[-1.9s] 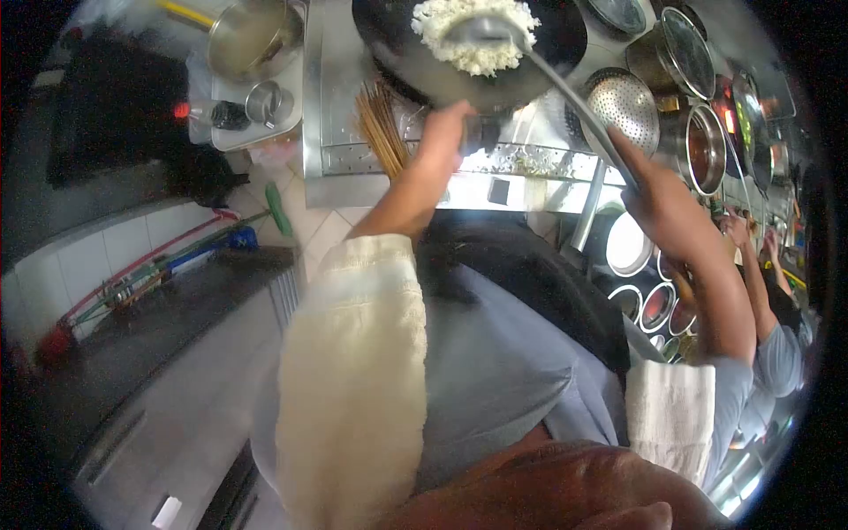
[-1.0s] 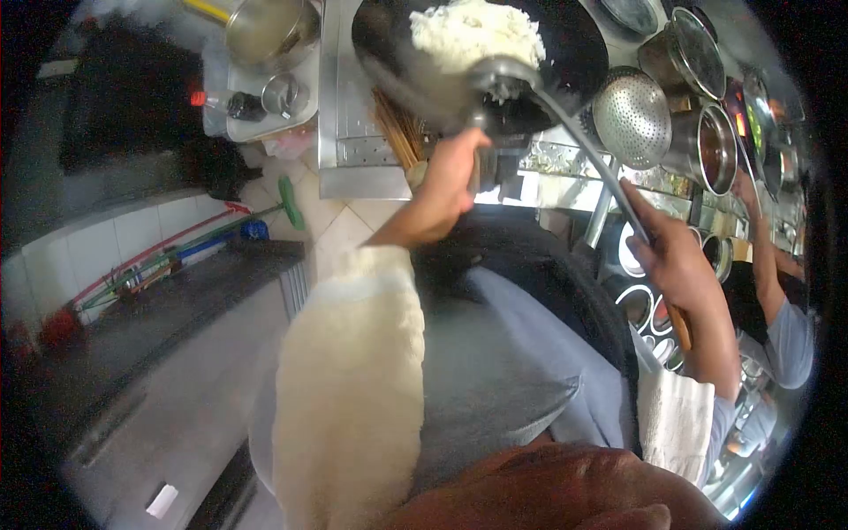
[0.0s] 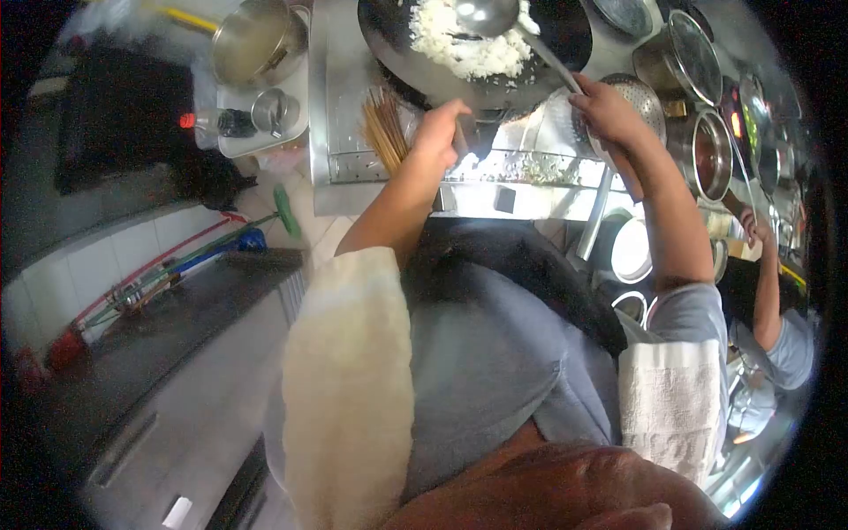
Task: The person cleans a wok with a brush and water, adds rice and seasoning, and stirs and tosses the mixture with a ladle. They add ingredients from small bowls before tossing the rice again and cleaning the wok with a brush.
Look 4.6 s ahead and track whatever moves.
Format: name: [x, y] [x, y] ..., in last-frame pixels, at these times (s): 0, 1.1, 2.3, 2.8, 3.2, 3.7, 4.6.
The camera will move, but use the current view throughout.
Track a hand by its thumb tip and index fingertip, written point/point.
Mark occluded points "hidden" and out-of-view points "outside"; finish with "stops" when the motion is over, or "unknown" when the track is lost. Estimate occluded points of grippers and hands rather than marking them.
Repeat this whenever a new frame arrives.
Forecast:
black wok: [474, 40] [474, 68] [476, 48] [477, 72] [477, 51] [479, 46] [477, 40]
long metal ladle with wooden grip: [556, 66] [600, 133] [589, 147] [591, 121] [536, 97] [554, 64] [533, 38]
dark gray cloth: [466, 132] [474, 176] [474, 150] [477, 186] [473, 161] [465, 134] [468, 132]
left hand: [465, 110]/[469, 113] [471, 147]/[479, 153] [473, 129]/[479, 133] [475, 159]/[483, 162] [477, 145]/[485, 146] [467, 109]/[474, 115] [465, 103]/[474, 108]
right hand: [573, 102]/[566, 88] [617, 204]/[620, 153] [653, 242]/[623, 173] [607, 198]/[613, 146] [566, 181]/[563, 136] [569, 88]/[560, 71] [570, 78]/[558, 38]

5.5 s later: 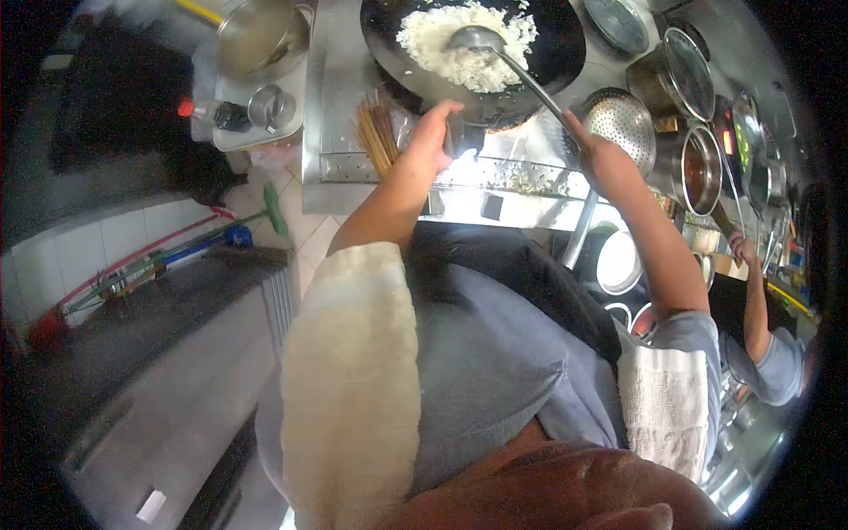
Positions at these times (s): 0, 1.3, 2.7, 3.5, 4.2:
black wok: [473, 48] [463, 83] [472, 45] [473, 50] [473, 41]
long metal ladle with wooden grip: [541, 93] [561, 97] [542, 87] [578, 105] [518, 119]
dark gray cloth: [461, 134] [449, 209] [460, 132] [464, 144] [444, 218]
left hand: [456, 104]/[466, 112] [457, 173]/[460, 175] [459, 107]/[469, 113] [468, 120]/[476, 127] [455, 237]/[458, 227]
right hand: [592, 157]/[572, 112] [591, 177]/[594, 130] [600, 164]/[587, 114] [593, 181]/[578, 149] [526, 227]/[538, 192]

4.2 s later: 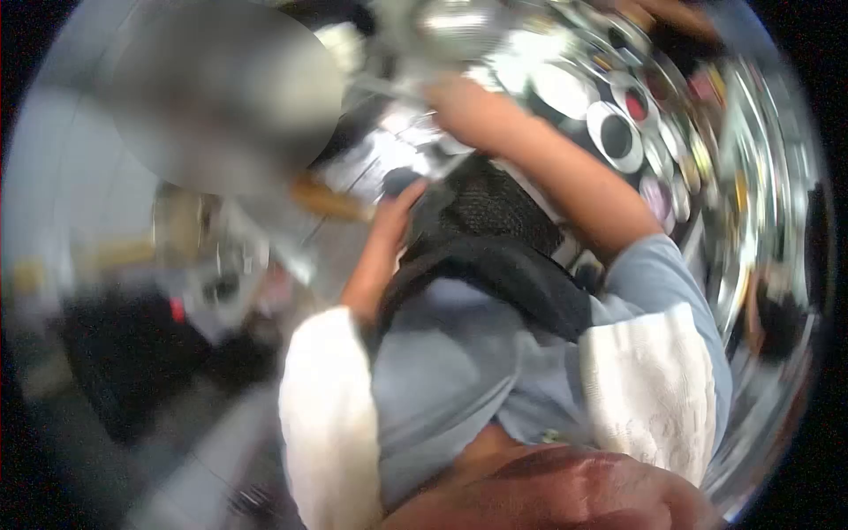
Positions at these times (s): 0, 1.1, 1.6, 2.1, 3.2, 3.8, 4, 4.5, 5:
long metal ladle with wooden grip: [395, 90] [367, 94] [367, 94] [301, 149] [380, 45] [477, 123] [421, 65] [372, 88] [367, 92]
dark gray cloth: [401, 183] [558, 224] [445, 98] [334, 198] [547, 115] [617, 165] [569, 133] [444, 108] [378, 166]
small steel bowl: hidden [715, 354] [592, 46] [323, 24] [716, 314] hidden hidden hidden hidden
left hand: [420, 184]/[420, 180] [561, 233]/[552, 214] [436, 92]/[442, 83] [340, 196]/[331, 179] [552, 101]/[548, 114] [625, 164]/[613, 155] [579, 138]/[560, 118] [452, 102]/[448, 96] [370, 161]/[358, 153]
right hand: [446, 118]/[427, 92] [704, 360]/[704, 357] [633, 82]/[626, 81] [332, 15]/[330, 10] [707, 326]/[703, 323] [675, 222]/[666, 206] [582, 193]/[564, 154] [478, 142]/[472, 129] [413, 91]/[409, 82]

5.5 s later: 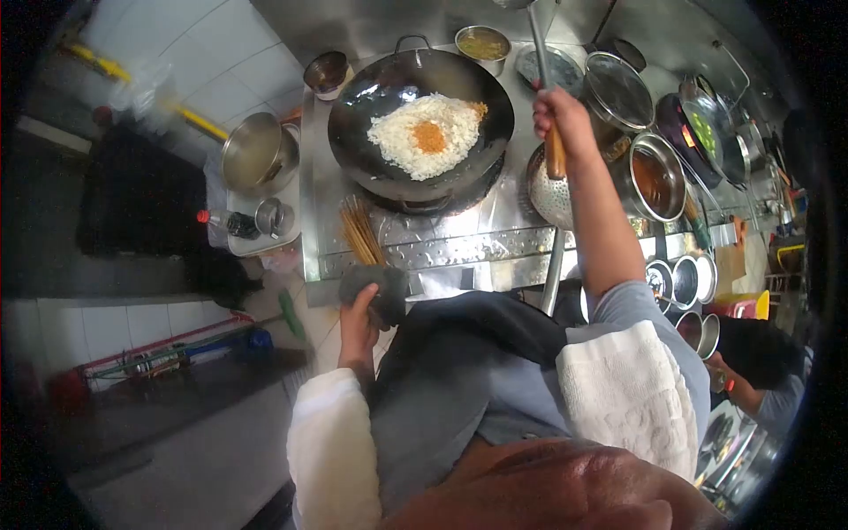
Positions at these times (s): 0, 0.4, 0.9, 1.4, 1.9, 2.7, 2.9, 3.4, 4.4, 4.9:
black wok: [420, 126] [420, 126] [420, 126] [420, 127] [414, 151] [421, 166] [423, 144] [420, 139] [419, 148] [421, 154]
long metal ladle with wooden grip: [542, 66] [550, 78] [499, 159] [560, 65] [506, 221] [486, 182] [494, 161] [466, 126] [491, 212] [496, 174]
dark gray cloth: [375, 293] [401, 264] [408, 226] [433, 216] [432, 226] [424, 279] [429, 226] [425, 220] [427, 244] [424, 266]
left hand: [373, 289]/[368, 275] [392, 244]/[396, 238] [388, 207]/[405, 194] [419, 191]/[427, 191] [420, 210]/[428, 211] [417, 246]/[424, 247] [419, 208]/[427, 212] [409, 196]/[421, 199] [422, 231]/[429, 238] [417, 242]/[428, 247]
right hand: [543, 95]/[535, 93] [558, 107]/[554, 110] [517, 212]/[521, 180] [556, 86]/[557, 84] [566, 274]/[541, 225] [524, 247]/[516, 205] [517, 195]/[508, 187] [496, 168]/[483, 138] [555, 285]/[536, 236] [525, 245]/[520, 206]

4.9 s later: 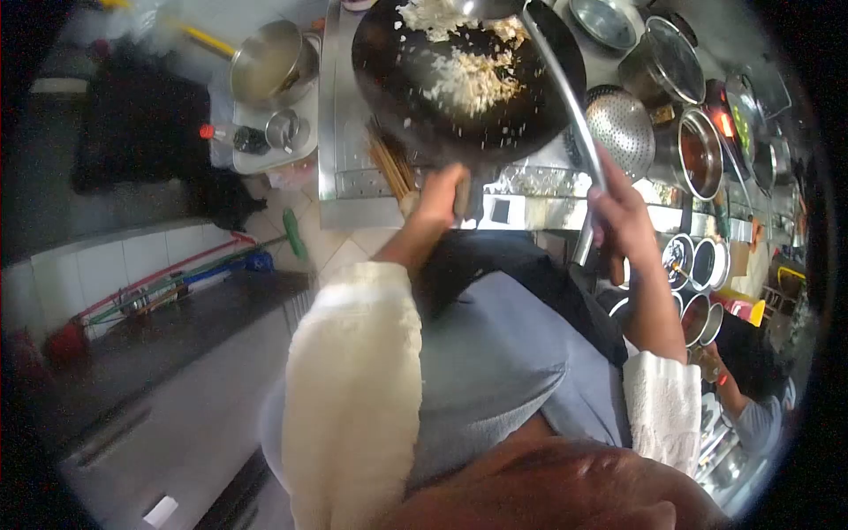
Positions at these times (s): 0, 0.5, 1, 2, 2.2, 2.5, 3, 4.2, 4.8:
black wok: [468, 73] [466, 56] [465, 54] [466, 51] [466, 51] [465, 58] [457, 88] [466, 57] [467, 61]
long metal ladle with wooden grip: [570, 106] [536, 107] [539, 94] [557, 87] [531, 66] [561, 101] [540, 94] [528, 70] [569, 108]
dark gray cloth: [465, 192] [467, 144] [468, 146] [471, 143] [470, 143] [467, 147] [460, 218] [462, 143] [462, 146]
left hand: [461, 165]/[471, 173] [464, 122]/[468, 127] [463, 121]/[466, 126] [462, 114]/[470, 120] [464, 112]/[472, 118] [466, 129]/[471, 135] [460, 176]/[469, 180] [461, 118]/[467, 122] [459, 119]/[460, 123]
right hand: [594, 188]/[592, 146] [564, 140]/[558, 111] [558, 149]/[559, 108] [612, 148]/[591, 107] [571, 129]/[554, 87] [630, 184]/[607, 136] [599, 182]/[583, 136] [597, 114]/[561, 81] [608, 180]/[594, 138]

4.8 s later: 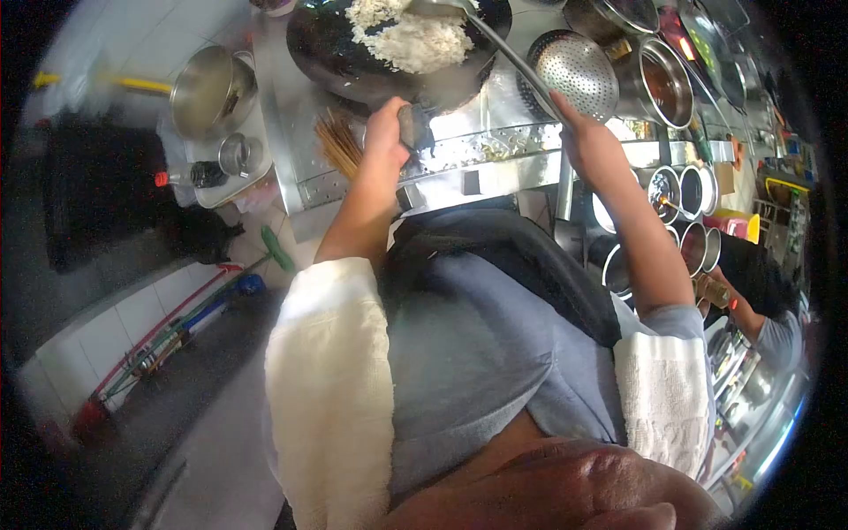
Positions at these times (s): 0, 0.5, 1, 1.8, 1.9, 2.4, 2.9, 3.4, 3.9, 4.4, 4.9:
black wok: [399, 40] [397, 32] [392, 48] [402, 66] [400, 47] [397, 34] [399, 34] [396, 31] [395, 32] [398, 37] [396, 71]
long metal ladle with wooden grip: [517, 64] [478, 111] [493, 93] [505, 86] [520, 90] [476, 54] [474, 37] [499, 53] [507, 44] [510, 69] [487, 74]
dark gray cloth: [413, 127] [417, 124] [425, 143] [432, 192] [427, 148] [421, 122] [421, 124] [421, 124] [423, 124] [421, 124] [431, 197]
left hand: [404, 101]/[407, 105] [407, 97]/[418, 99] [413, 126]/[424, 132] [420, 158]/[428, 161] [414, 126]/[422, 132] [408, 97]/[416, 98] [408, 99]/[413, 103] [406, 98]/[411, 102] [403, 96]/[413, 101] [409, 103]/[419, 106] [420, 162]/[427, 165]
right hand: [574, 130]/[550, 88] [512, 161]/[506, 114] [570, 152]/[536, 110] [556, 160]/[546, 113] [555, 146]/[543, 107] [510, 92]/[498, 73] [526, 84]/[500, 47] [583, 112]/[548, 74] [560, 103]/[542, 62] [587, 146]/[559, 92] [544, 143]/[529, 96]

